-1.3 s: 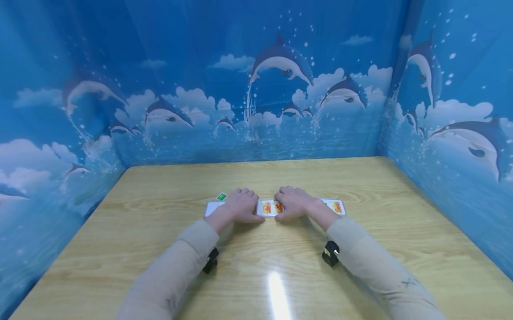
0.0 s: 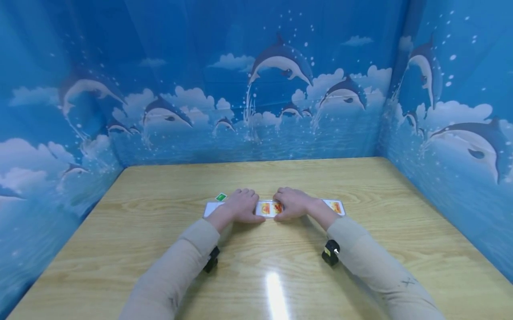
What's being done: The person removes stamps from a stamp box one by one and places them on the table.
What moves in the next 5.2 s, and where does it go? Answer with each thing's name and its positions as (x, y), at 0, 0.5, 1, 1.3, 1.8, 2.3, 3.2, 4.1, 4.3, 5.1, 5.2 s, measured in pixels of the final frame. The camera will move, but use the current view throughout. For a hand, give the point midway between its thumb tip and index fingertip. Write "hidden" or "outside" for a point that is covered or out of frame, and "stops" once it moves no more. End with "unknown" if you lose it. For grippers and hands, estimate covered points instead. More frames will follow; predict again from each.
clear plastic box lid: (269, 209) (269, 208) (270, 208) (270, 207) (270, 206) (274, 204) (275, 222) (275, 238) stops
right hand: (273, 211) (273, 210) (274, 207) (275, 208) (279, 207) (284, 204) (286, 220) (279, 240) (279, 240) (277, 236) (278, 233)

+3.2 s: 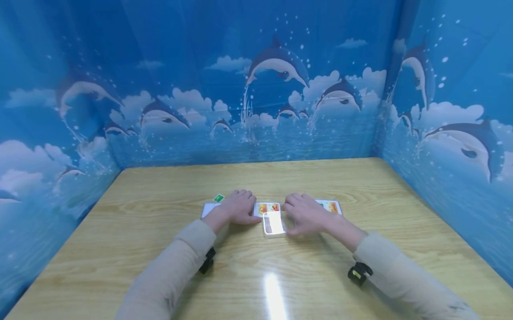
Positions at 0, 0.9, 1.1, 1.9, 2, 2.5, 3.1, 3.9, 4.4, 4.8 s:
clear plastic box lid: (273, 223) (272, 239) stops
right hand: (283, 221) (276, 240) (276, 240) (274, 237) (275, 233) (278, 215) (279, 202) (276, 204) (275, 210) (275, 209)

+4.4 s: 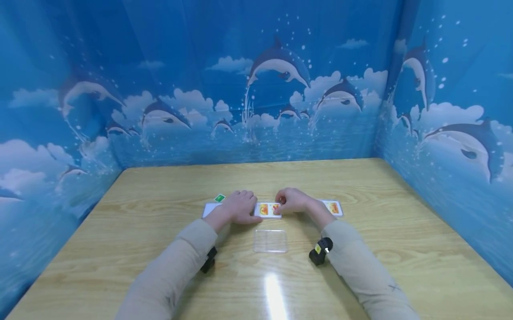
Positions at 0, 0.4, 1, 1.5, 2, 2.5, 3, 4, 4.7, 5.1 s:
orange and yellow stamp: (276, 209) (276, 209) (276, 208) (276, 206) (277, 206) (277, 206) (276, 204) (276, 205) (279, 191) (278, 195)
right hand: (275, 209) (275, 209) (276, 210) (276, 208) (277, 207) (276, 207) (276, 206) (279, 203) (283, 189) (283, 192)

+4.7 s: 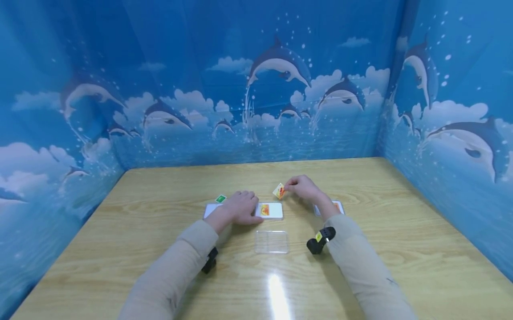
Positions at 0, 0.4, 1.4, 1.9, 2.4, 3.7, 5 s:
right hand: (284, 189) (284, 192) (284, 193) (281, 192) (269, 197) (263, 209) (266, 205)

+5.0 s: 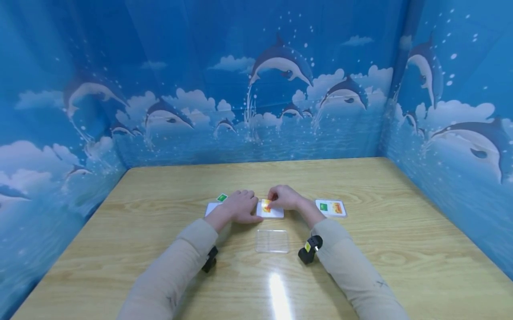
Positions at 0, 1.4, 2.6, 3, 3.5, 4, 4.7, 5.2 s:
orange and yellow stamp: (266, 206) (270, 192) (263, 193) stops
right hand: (268, 205) (275, 191) (268, 191) (268, 192) (268, 192) (268, 192) (269, 190) (272, 186)

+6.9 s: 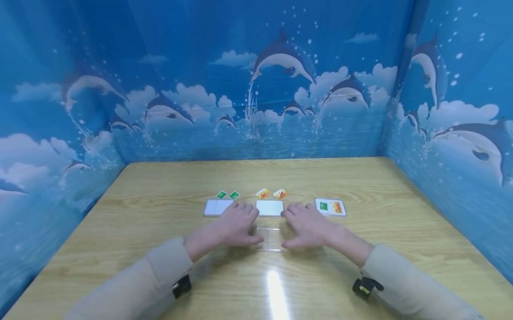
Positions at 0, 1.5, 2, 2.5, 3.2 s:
clear plastic box lid: (271, 239) (274, 228) (271, 220) (272, 215) (270, 208)
left hand: (258, 230) (262, 228) (261, 221) (261, 217) (258, 210)
right hand: (281, 229) (280, 226) (279, 221) (279, 217) (276, 210)

